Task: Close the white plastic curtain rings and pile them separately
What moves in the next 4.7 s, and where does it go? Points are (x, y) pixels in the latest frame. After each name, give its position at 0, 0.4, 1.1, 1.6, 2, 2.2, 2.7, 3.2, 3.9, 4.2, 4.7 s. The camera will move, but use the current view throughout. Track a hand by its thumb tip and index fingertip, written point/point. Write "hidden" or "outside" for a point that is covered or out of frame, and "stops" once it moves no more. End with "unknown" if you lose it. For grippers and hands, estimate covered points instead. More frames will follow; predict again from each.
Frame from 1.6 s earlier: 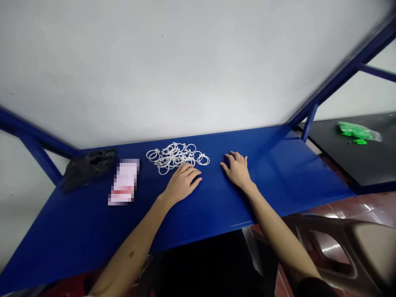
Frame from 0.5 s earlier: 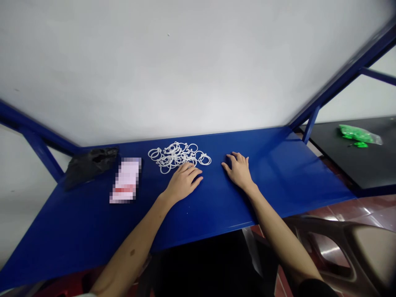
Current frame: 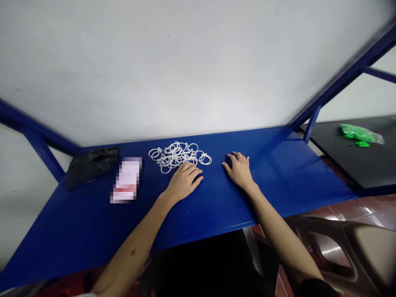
left hand: (202, 177)/(204, 172) (202, 177)/(204, 172) (202, 177)/(203, 172) (202, 177)/(204, 172) (202, 177)/(204, 172) (202, 177)/(204, 172) (202, 177)/(204, 173) (202, 177)/(204, 172) (202, 177)/(204, 172) (202, 177)/(204, 173) (196, 170)/(198, 167)

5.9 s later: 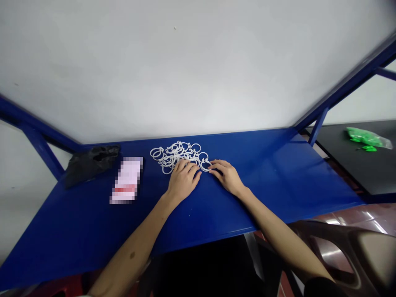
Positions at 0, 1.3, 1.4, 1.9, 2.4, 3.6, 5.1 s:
white plastic curtain ring: (205, 166) (201, 171) (201, 172) (204, 178) (229, 161) (244, 161) (244, 161)
white plastic curtain ring: (207, 165) (207, 165) (207, 165) (207, 165) (207, 165) (205, 172) (238, 155)
right hand: (211, 171)/(208, 169) (209, 178)/(208, 166) (209, 176)/(209, 168) (210, 179)/(207, 179) (230, 158)/(227, 160) (210, 172)/(209, 170) (217, 161)/(215, 152)

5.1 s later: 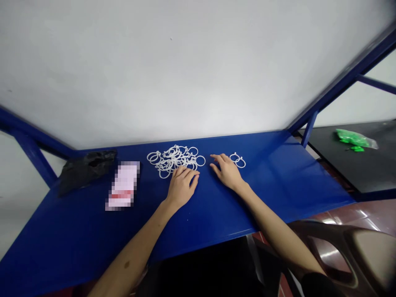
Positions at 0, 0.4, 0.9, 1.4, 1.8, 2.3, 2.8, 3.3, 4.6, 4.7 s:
white plastic curtain ring: (200, 161) (200, 161) (201, 174) (199, 178) (199, 178) (234, 157) (230, 159) stops
left hand: (197, 175)/(200, 175) (197, 175)/(199, 175) (197, 173)/(198, 169) (194, 172)/(196, 174) (196, 175)/(198, 176) (190, 174)/(193, 171) (197, 178)/(197, 178) (196, 178)/(196, 178) (194, 171)/(194, 167) (192, 170)/(193, 168)
right hand: (213, 164)/(212, 155) (202, 158)/(199, 153) (207, 171)/(203, 168) (203, 178)/(198, 176) (203, 180)/(196, 179) (233, 155)/(235, 149) (204, 176)/(200, 169) (203, 178)/(198, 174) (202, 180)/(201, 177) (201, 182)/(200, 177)

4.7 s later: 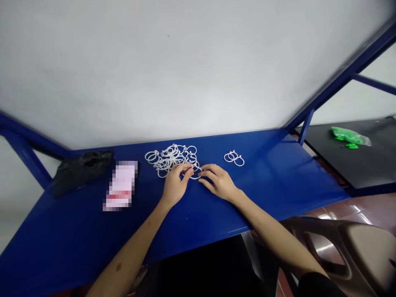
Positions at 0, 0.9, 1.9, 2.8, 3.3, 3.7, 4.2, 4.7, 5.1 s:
white plastic curtain ring: (195, 173) (197, 177) (228, 157) (228, 157) (228, 157) (228, 157) (228, 157) (228, 157) hidden
white plastic curtain ring: hidden (194, 166) (194, 166) (205, 173) (205, 176) (204, 176) (199, 177) (206, 170) (237, 157)
white plastic curtain ring: hidden hidden (191, 167) (199, 182) (192, 176) stops
left hand: (191, 169)/(192, 166) (194, 175)/(197, 178) (193, 174)/(194, 176) (201, 180)/(199, 175) (191, 170)/(192, 168) (197, 172)/(198, 169) (195, 171)/(196, 172) (198, 174)/(199, 168) (195, 177)/(195, 178)
right hand: (200, 181)/(199, 176) (204, 180)/(196, 178) (209, 169)/(208, 167) (207, 170)/(205, 170) (205, 174)/(203, 175) (206, 174)/(203, 174) (203, 176)/(201, 175) (209, 169)/(205, 171) (236, 153)/(236, 151)

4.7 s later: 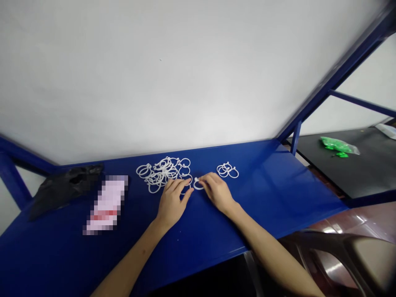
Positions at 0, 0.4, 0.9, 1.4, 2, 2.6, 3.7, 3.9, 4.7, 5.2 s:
white plastic curtain ring: (199, 184) (231, 169) hidden hidden hidden hidden hidden hidden hidden hidden
white plastic curtain ring: (184, 188) (185, 189) (194, 184) (192, 191) (206, 180) (237, 164) hidden hidden hidden hidden
white plastic curtain ring: (187, 178) (187, 178) (187, 178) (187, 178) (187, 178) (186, 182) (193, 190) (194, 195) (194, 191) (206, 180)
left hand: (191, 188)/(192, 182) (188, 191)/(188, 193) (193, 192)/(196, 193) (188, 185)/(189, 187) (190, 187)/(193, 180) (187, 187)/(188, 188) (190, 186)/(189, 184) (193, 190)/(192, 190) (191, 188)/(192, 184) (188, 185)/(190, 176)
right hand: (201, 183)/(197, 185) (230, 164)/(230, 163) (198, 185)/(196, 180) (195, 189)/(195, 190) (206, 177)/(204, 179) (235, 161)/(235, 160) (196, 187)/(196, 187) (196, 189)/(196, 192) (197, 188)/(197, 191) (206, 178)/(204, 180)

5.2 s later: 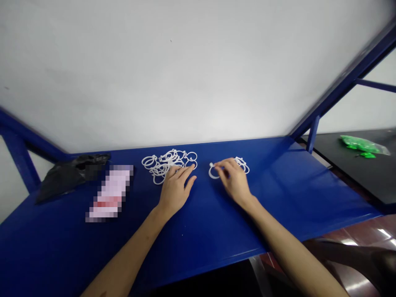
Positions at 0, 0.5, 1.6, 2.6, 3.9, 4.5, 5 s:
white plastic curtain ring: (215, 172) (239, 158) (227, 156) (227, 156) (227, 156) (227, 156) hidden
white plastic curtain ring: (191, 165) (192, 172) (200, 184) (211, 176) hidden hidden hidden
white plastic curtain ring: (192, 156) (192, 156) (192, 156) (192, 156) (194, 177) (196, 178) (236, 149)
left hand: (194, 177)/(197, 168) (191, 177)/(194, 177) (196, 181)/(198, 181) (199, 182)/(200, 173) (191, 175)/(193, 175) (192, 178)/(192, 182) (184, 174)/(181, 168)
right hand: (215, 169)/(212, 172) (236, 154)/(236, 152) (204, 182)/(202, 185) (209, 176)/(204, 180) (197, 188)/(194, 184) (201, 184)/(196, 182) (236, 148)/(233, 148)

